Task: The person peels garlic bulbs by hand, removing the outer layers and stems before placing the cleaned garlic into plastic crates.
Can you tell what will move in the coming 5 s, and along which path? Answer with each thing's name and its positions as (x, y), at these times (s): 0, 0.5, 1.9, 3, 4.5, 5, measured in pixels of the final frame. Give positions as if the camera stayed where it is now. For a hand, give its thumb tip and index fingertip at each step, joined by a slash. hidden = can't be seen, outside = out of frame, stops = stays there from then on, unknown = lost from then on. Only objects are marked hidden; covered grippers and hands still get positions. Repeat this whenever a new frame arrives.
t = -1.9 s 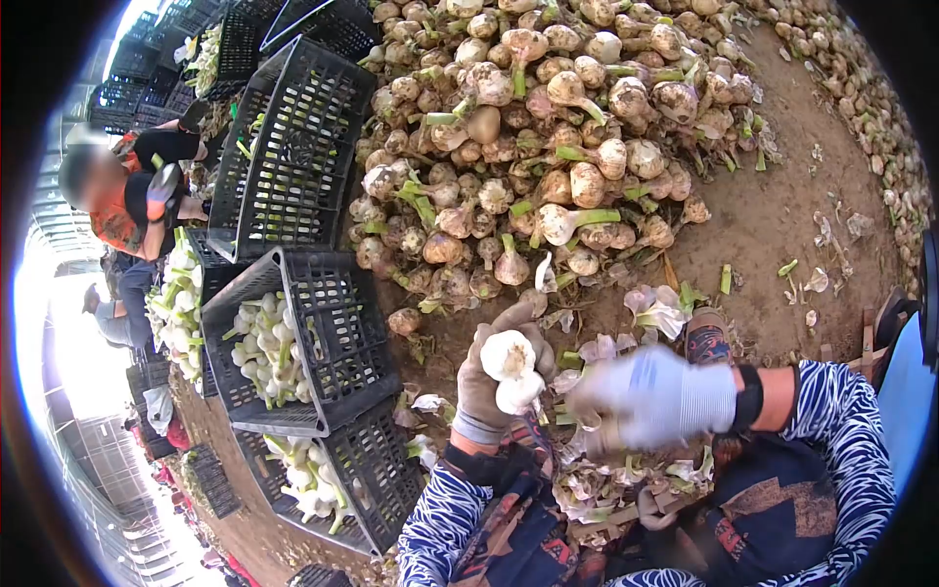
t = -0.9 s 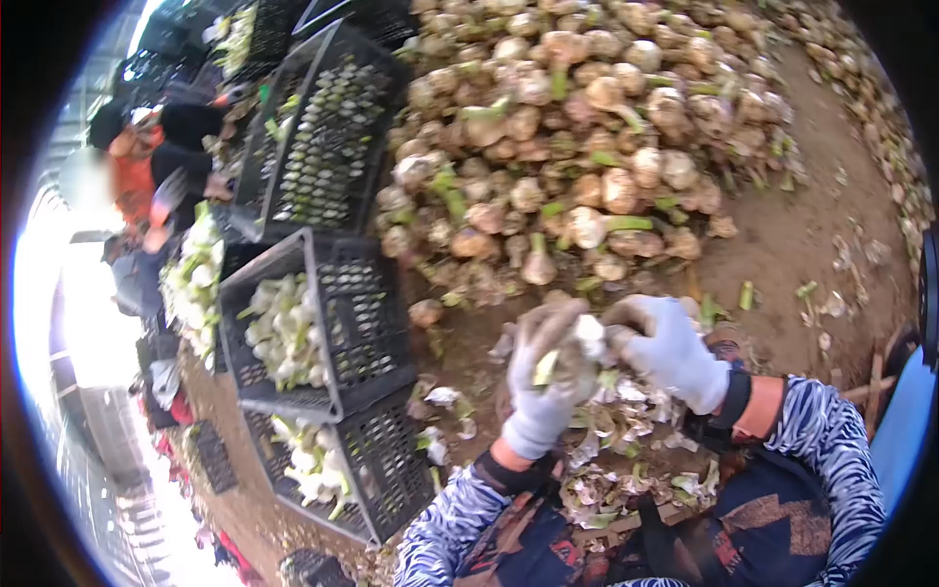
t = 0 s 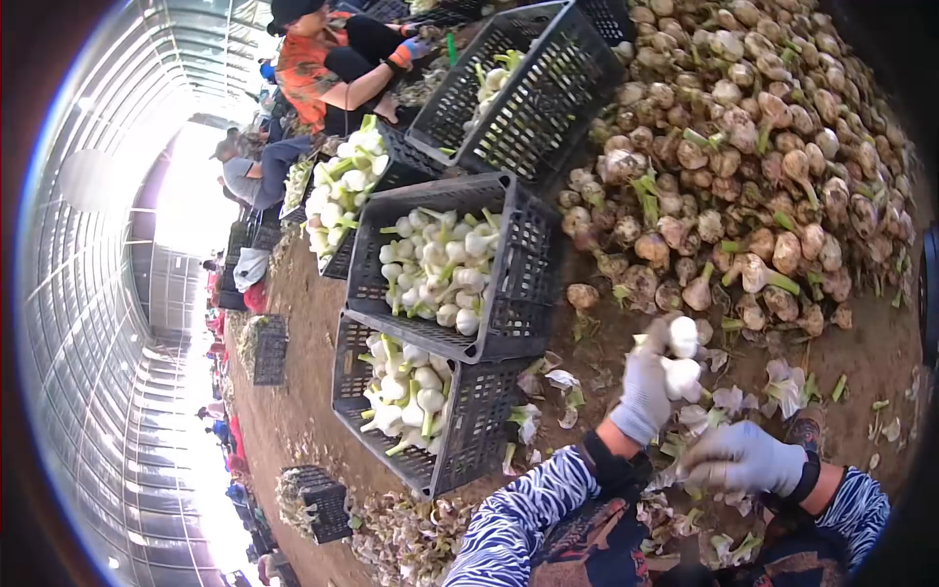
garlic bulb with short stem: hidden hidden (720, 361) (771, 371) stops
left hand: (651, 316)/(677, 314) (640, 275)/(633, 262) (707, 390)/(700, 349) (778, 393)/(768, 334) (772, 387)/(779, 345) (765, 381)/(781, 343)
right hand: (701, 477)/(698, 470) (733, 422)/(730, 408) (740, 390)/(742, 351) (798, 338)/(784, 329) (796, 365)/(782, 354) (790, 363)/(782, 351)

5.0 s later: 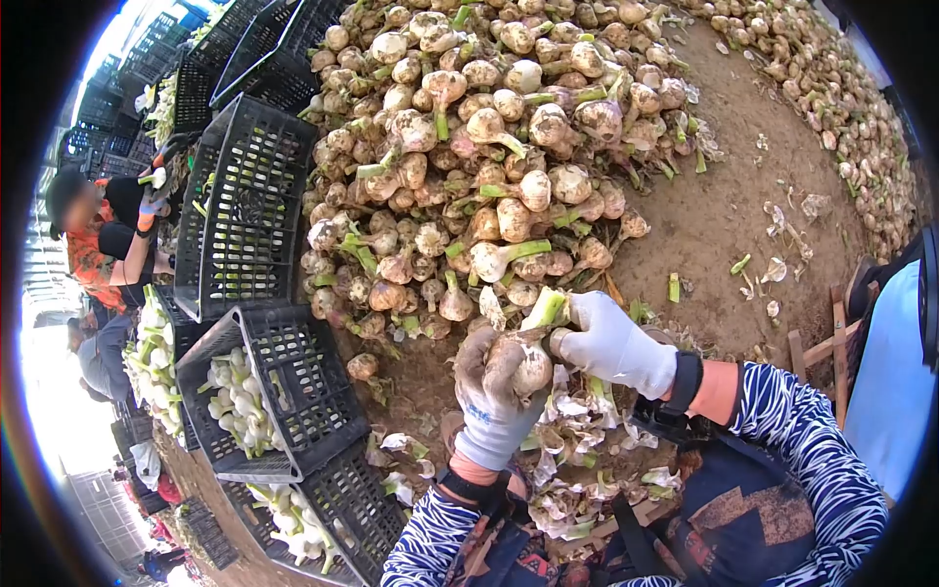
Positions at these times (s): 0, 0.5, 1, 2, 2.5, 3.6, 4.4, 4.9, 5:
garlic bulb with short stem: (528, 367) (516, 375) (543, 414) (493, 377) (470, 395) (471, 388) (466, 410) (458, 408) (443, 422)
left hand: (539, 368)/(507, 343) (465, 344)/(508, 331) (550, 442)/(556, 386) (459, 357)/(490, 334) (438, 376)/(459, 358) (433, 368)/(472, 355) (427, 387)/(461, 367) (424, 395)/(441, 379) (414, 399)/(432, 385)
right hand: (551, 339)/(540, 330) (549, 377)/(535, 370) (570, 324)/(551, 327) (527, 373)/(525, 363) (537, 411)/(521, 350) (502, 397)/(507, 379) (537, 325)/(536, 313) (500, 381)/(493, 362) (531, 338)/(524, 311)

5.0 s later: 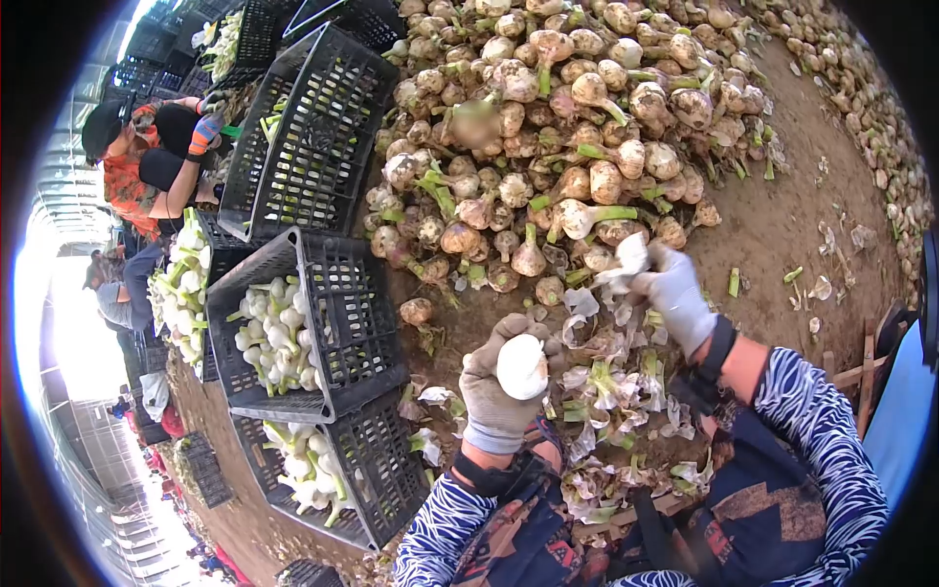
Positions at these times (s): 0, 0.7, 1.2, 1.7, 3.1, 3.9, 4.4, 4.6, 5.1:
white garlic bulb with long green stem: (575, 219) (575, 219) (575, 190) (619, 308) (595, 350) (568, 321) (541, 340) (539, 348) (521, 352)
left hand: (495, 338)/(517, 326) (253, 473)/(217, 474) (594, 248)/(587, 199) (634, 329)/(607, 281) (578, 328)/(606, 318) (554, 313)/(561, 284) (511, 326)/(534, 297) (516, 324)/(531, 301) (509, 332)/(502, 285)
right hand: (616, 296)/(611, 270) (638, 244)/(641, 217) (643, 291)/(643, 256) (630, 283)/(623, 283) (640, 257)/(623, 249) (619, 343)/(606, 337) (645, 311)/(633, 282) (581, 348)/(568, 303) (570, 328)/(567, 330)

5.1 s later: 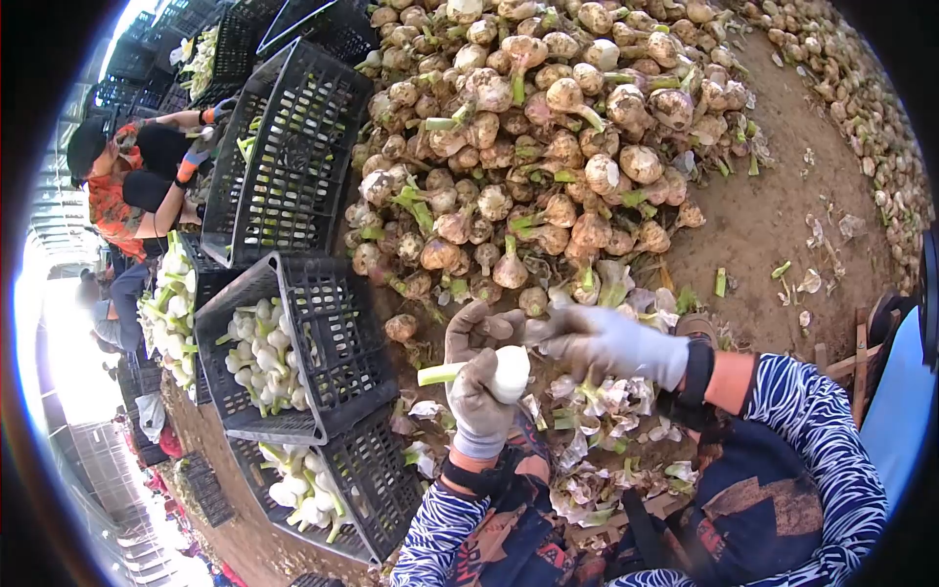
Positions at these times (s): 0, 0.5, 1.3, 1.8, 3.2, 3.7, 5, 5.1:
white garlic bulb with long green stem: (503, 373) (413, 382) hidden hidden hidden hidden hidden hidden
garlic bulb with pale green stem: (590, 235) (585, 236) (557, 303) (552, 329) (536, 343) (570, 408) (500, 342) (509, 339)
left hand: (490, 355)/(481, 306) (388, 366)/(369, 335) (555, 337)/(531, 284) (575, 334)/(533, 296) (505, 321)/(535, 303) (572, 417)/(604, 386) (466, 332)/(485, 309) (475, 335)/(488, 309)
right hand: (552, 346)/(550, 346) (594, 254)/(577, 216) (565, 319)/(552, 288) (541, 322)/(548, 300) (568, 382)/(556, 375) (597, 261)/(577, 246) (541, 367)/(549, 328) (529, 357)/(542, 327)

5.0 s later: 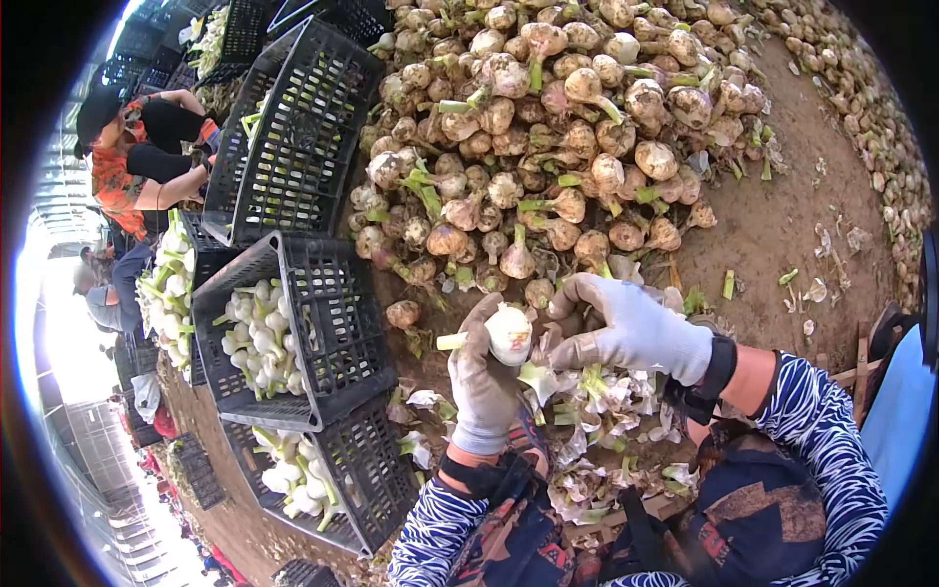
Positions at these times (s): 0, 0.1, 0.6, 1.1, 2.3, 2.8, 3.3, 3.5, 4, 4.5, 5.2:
garlic bulb with pale green stem: (508, 333) (518, 331) (528, 334) (534, 334) (530, 332) (542, 341) (528, 335) (537, 335) (504, 356) hidden hidden
garlic bulb with leafy green stem: hidden hidden hidden hidden hidden hidden (595, 278) (595, 278) (595, 278) (650, 304) (614, 328)
left hand: (474, 322)/(494, 299) (484, 325)/(497, 298) (519, 348)/(513, 307) (556, 346)/(544, 308) (513, 326)/(507, 296) (525, 336)/(521, 309) (514, 329)/(507, 305) (542, 336)/(532, 308) (467, 334)/(500, 305) (263, 459)/(262, 446) (620, 317)/(600, 285)
right hand: (553, 361)/(561, 321) (541, 351)/(554, 320) (570, 321)/(556, 319) (567, 326)/(560, 332) (592, 318)/(582, 297) (576, 327)/(578, 307) (564, 344)/(561, 320) (567, 342)/(570, 326) (617, 319)/(619, 311) (647, 335)/(649, 320) (633, 336)/(620, 291)

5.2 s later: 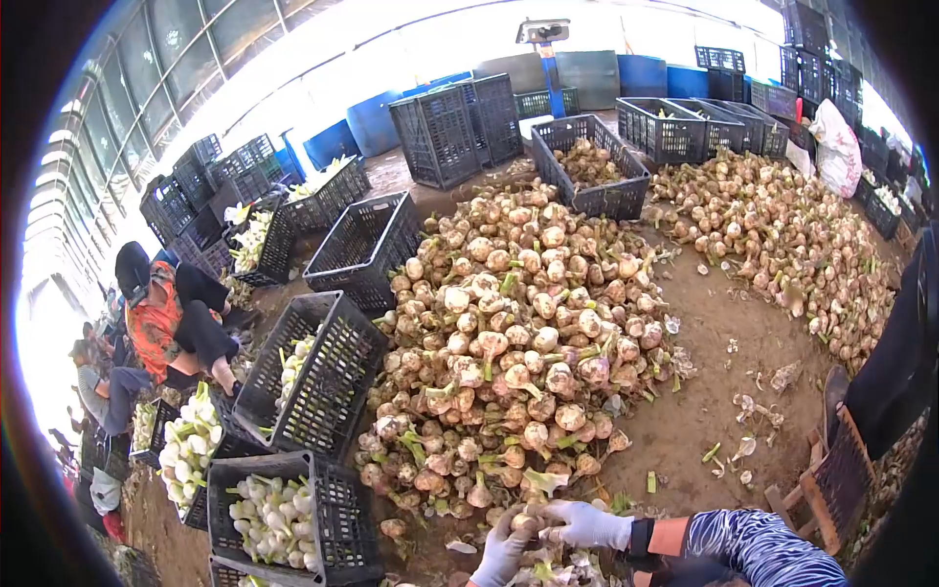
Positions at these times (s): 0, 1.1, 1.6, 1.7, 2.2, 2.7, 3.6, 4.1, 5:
garlic bulb with leafy green stem: (525, 524) (538, 513) (518, 509) (522, 513) (504, 512) (511, 532) (513, 509) (547, 483) (512, 521)
left hand: (533, 519)/(525, 503) (545, 519)/(527, 493) (518, 514)/(514, 496) (513, 514)/(517, 498) (477, 507)/(505, 503) (486, 509)/(527, 527) (492, 509)/(514, 503) (538, 574)/(530, 571) (500, 516)/(531, 518)
right hand: (540, 527)/(535, 504) (551, 501)/(539, 488) (539, 506)/(534, 509) (540, 506)/(534, 507) (536, 525)/(527, 516) (536, 506)/(532, 510) (526, 524)/(514, 492) (573, 450)/(560, 465) (530, 519)/(522, 494)

